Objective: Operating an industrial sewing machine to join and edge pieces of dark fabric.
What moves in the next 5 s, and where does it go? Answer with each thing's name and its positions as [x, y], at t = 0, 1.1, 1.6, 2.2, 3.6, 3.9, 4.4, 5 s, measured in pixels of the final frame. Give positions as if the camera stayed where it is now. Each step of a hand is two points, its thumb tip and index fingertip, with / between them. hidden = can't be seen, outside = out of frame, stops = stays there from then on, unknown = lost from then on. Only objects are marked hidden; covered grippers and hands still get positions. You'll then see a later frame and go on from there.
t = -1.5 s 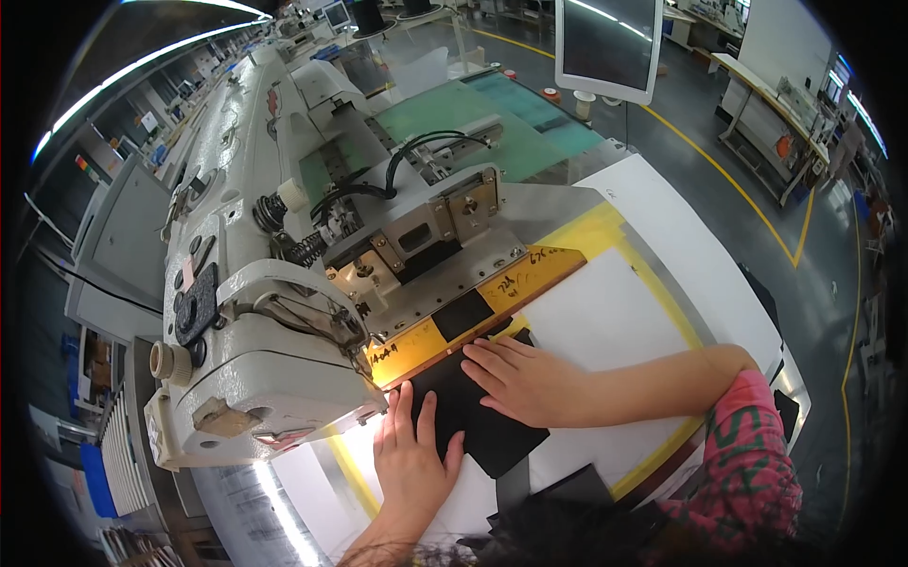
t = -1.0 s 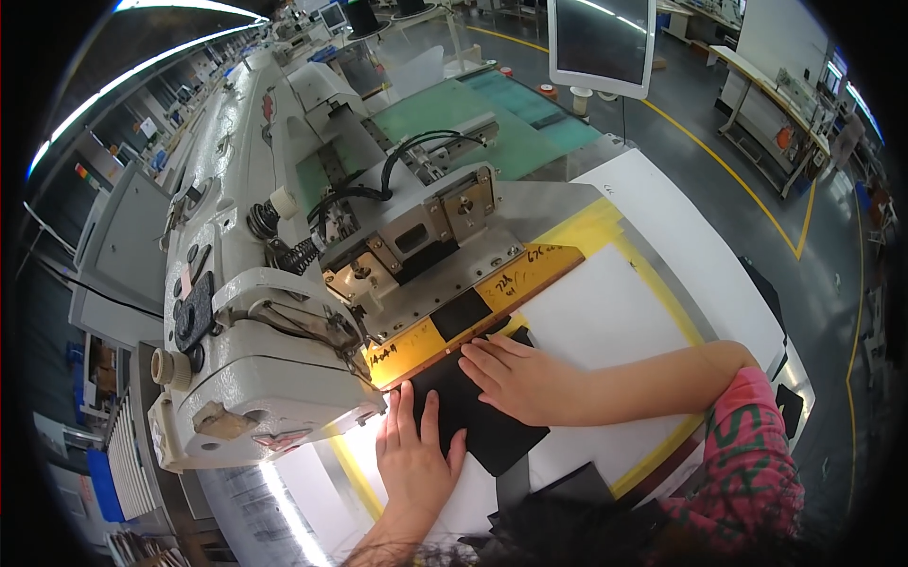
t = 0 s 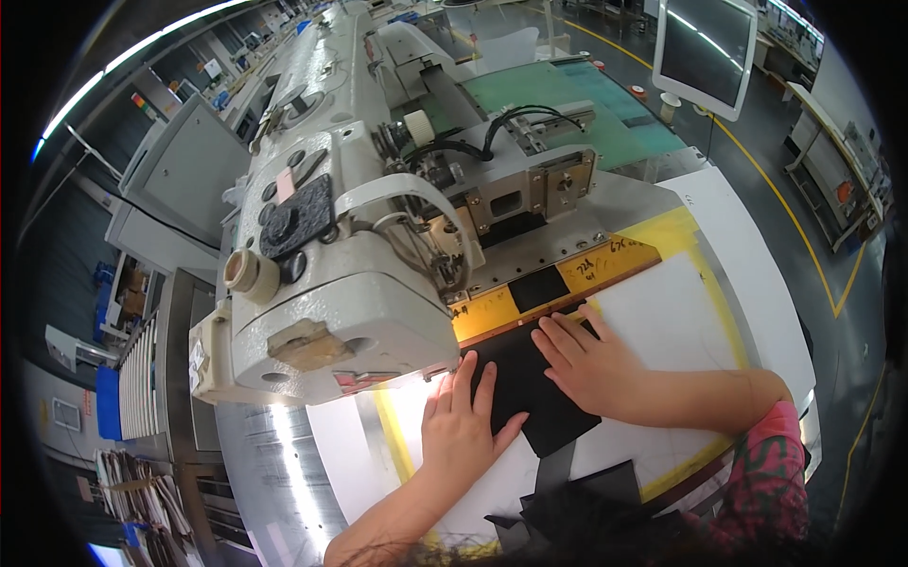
left hand: [518, 415]/[488, 366] [513, 419]/[487, 365] [515, 414]/[486, 363] [510, 410]/[484, 364] [583, 370]/[585, 350] [575, 370]/[567, 339] [583, 374]/[569, 334] [581, 375]/[563, 332]
right hand: [548, 375]/[539, 331] [547, 381]/[540, 334] [546, 383]/[537, 334] [542, 384]/[535, 334] [571, 314]/[565, 303] [567, 312]/[573, 302] stops

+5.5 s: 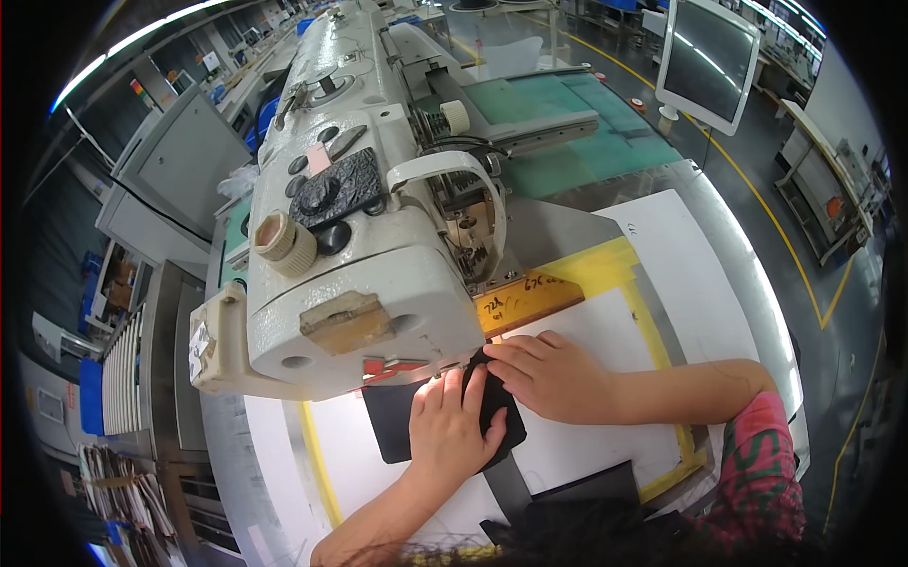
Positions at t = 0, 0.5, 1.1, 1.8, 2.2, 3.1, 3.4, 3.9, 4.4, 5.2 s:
black fabric panel: [443, 411] [442, 409] [442, 409] [442, 409] [442, 411] [441, 412] [440, 410] [437, 409] [438, 406] [443, 387]
left hand: [498, 410]/[479, 365] [499, 408]/[481, 364] [498, 413]/[480, 368] [498, 416]/[480, 368] [499, 415]/[482, 368] [500, 416]/[480, 369] [499, 414]/[479, 369] [499, 409]/[478, 367] [499, 408]/[480, 365] [480, 528]/[487, 499]
right hand: [511, 384]/[499, 364] [513, 370]/[496, 350] [510, 384]/[498, 365] [514, 375]/[502, 353] [511, 381]/[495, 363] [509, 376]/[498, 355] [511, 373]/[496, 354] [509, 368]/[504, 355] [514, 362]/[511, 351] [496, 424]/[479, 402]

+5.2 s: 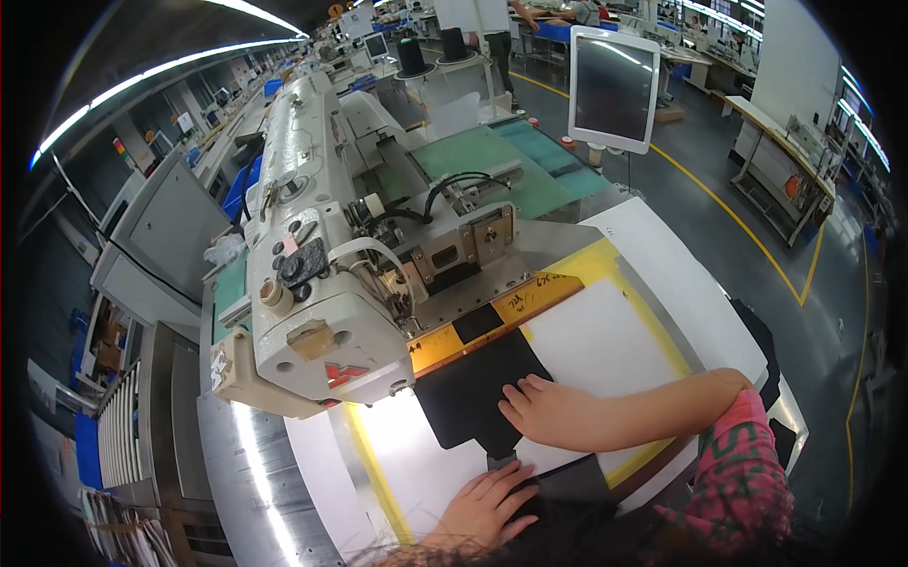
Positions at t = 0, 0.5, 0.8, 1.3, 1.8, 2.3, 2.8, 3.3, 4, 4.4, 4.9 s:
black fabric panel: [475, 393] [469, 397] [490, 413] [494, 438] [479, 470] [478, 479] [730, 384] [765, 358] [761, 339] hidden hidden
left hand: [535, 516]/[537, 484] [509, 486]/[509, 467] [491, 489]/[495, 461] [480, 490]/[483, 463] [437, 488]/[435, 461] [418, 492]/[414, 465] [506, 492]/[511, 461] [509, 499]/[504, 463] [522, 502]/[525, 469] [404, 530]/[394, 508] outside
right hand: [530, 416]/[510, 400] [516, 423]/[493, 406] [551, 461]/[523, 446] [548, 514]/[523, 501] [527, 552]/[498, 537] [537, 559]/[507, 546] [800, 346]/[795, 323] [791, 368]/[791, 353] [780, 375]/[765, 373] [544, 511]/[524, 494] [531, 511]/[515, 506]

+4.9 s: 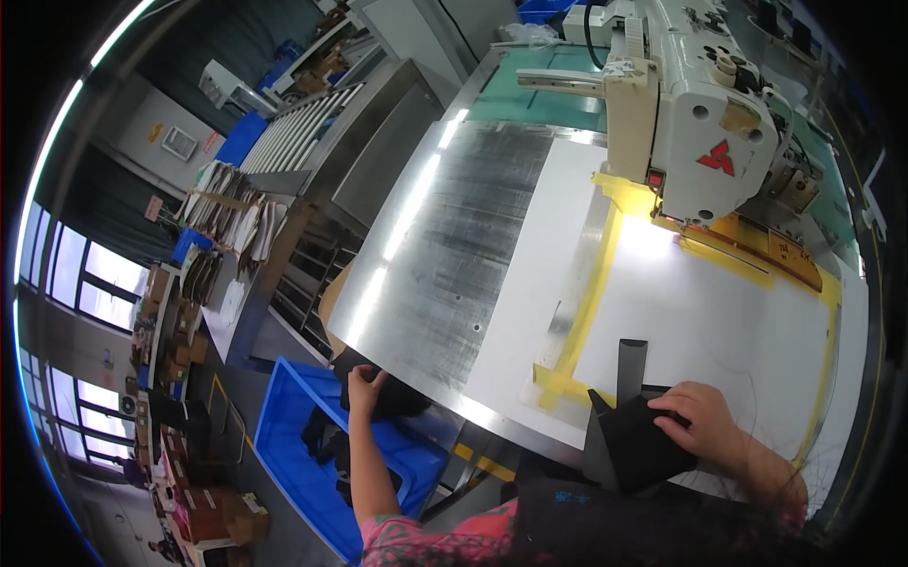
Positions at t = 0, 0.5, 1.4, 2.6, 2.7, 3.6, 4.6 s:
small black fabric piece: [383, 388] [377, 384] [554, 307] [686, 267] [696, 267] [715, 260] [717, 261]
left hand: [379, 368]/[365, 366] [337, 357]/[346, 369] [606, 295]/[617, 259] [613, 245]/[612, 234] [635, 296]/[643, 280] [681, 317]/[698, 267] [682, 318]/[695, 270]
right hand: [655, 422]/[654, 406] [657, 421]/[655, 406] [688, 327]/[683, 309] [721, 299]/[722, 274] [729, 307]/[737, 277] [722, 321]/[741, 284] [721, 323]/[743, 288]

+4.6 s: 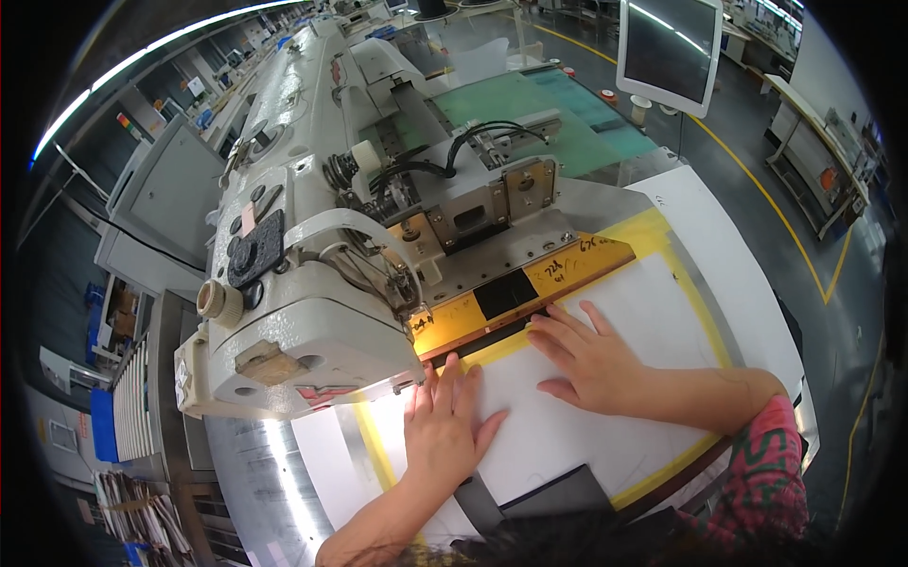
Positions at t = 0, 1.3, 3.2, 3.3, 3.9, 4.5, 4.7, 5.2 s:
black fabric panel: [546, 516] [546, 516] [531, 462] [526, 447] [521, 398] [524, 395] [524, 395] [506, 401]
left hand: [497, 415]/[472, 369] [480, 436]/[473, 404] [491, 436]/[493, 421] [485, 419]/[482, 399] [493, 418]/[485, 392] [491, 414]/[465, 374] stops
right hand: [539, 387]/[538, 334] [550, 406]/[544, 368] [578, 436]/[545, 402] [568, 410]/[542, 377] [492, 353]/[505, 336] [500, 339]/[517, 331] [501, 339]/[517, 330] [500, 387]/[472, 361]

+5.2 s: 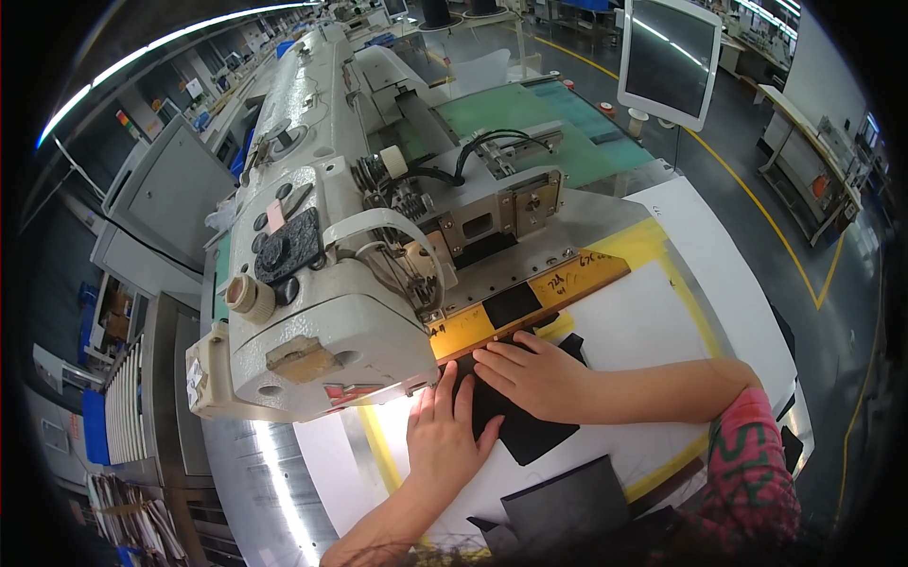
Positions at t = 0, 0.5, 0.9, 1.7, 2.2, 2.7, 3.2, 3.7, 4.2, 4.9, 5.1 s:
right hand: [506, 392]/[479, 366] [531, 390]/[512, 353] [520, 390]/[511, 347] [525, 389]/[512, 347] [518, 398]/[505, 354] [527, 394]/[517, 349] [534, 391]/[523, 348] [530, 392]/[520, 348] [529, 394]/[513, 353] [533, 394]/[519, 357] [548, 388]/[530, 358]

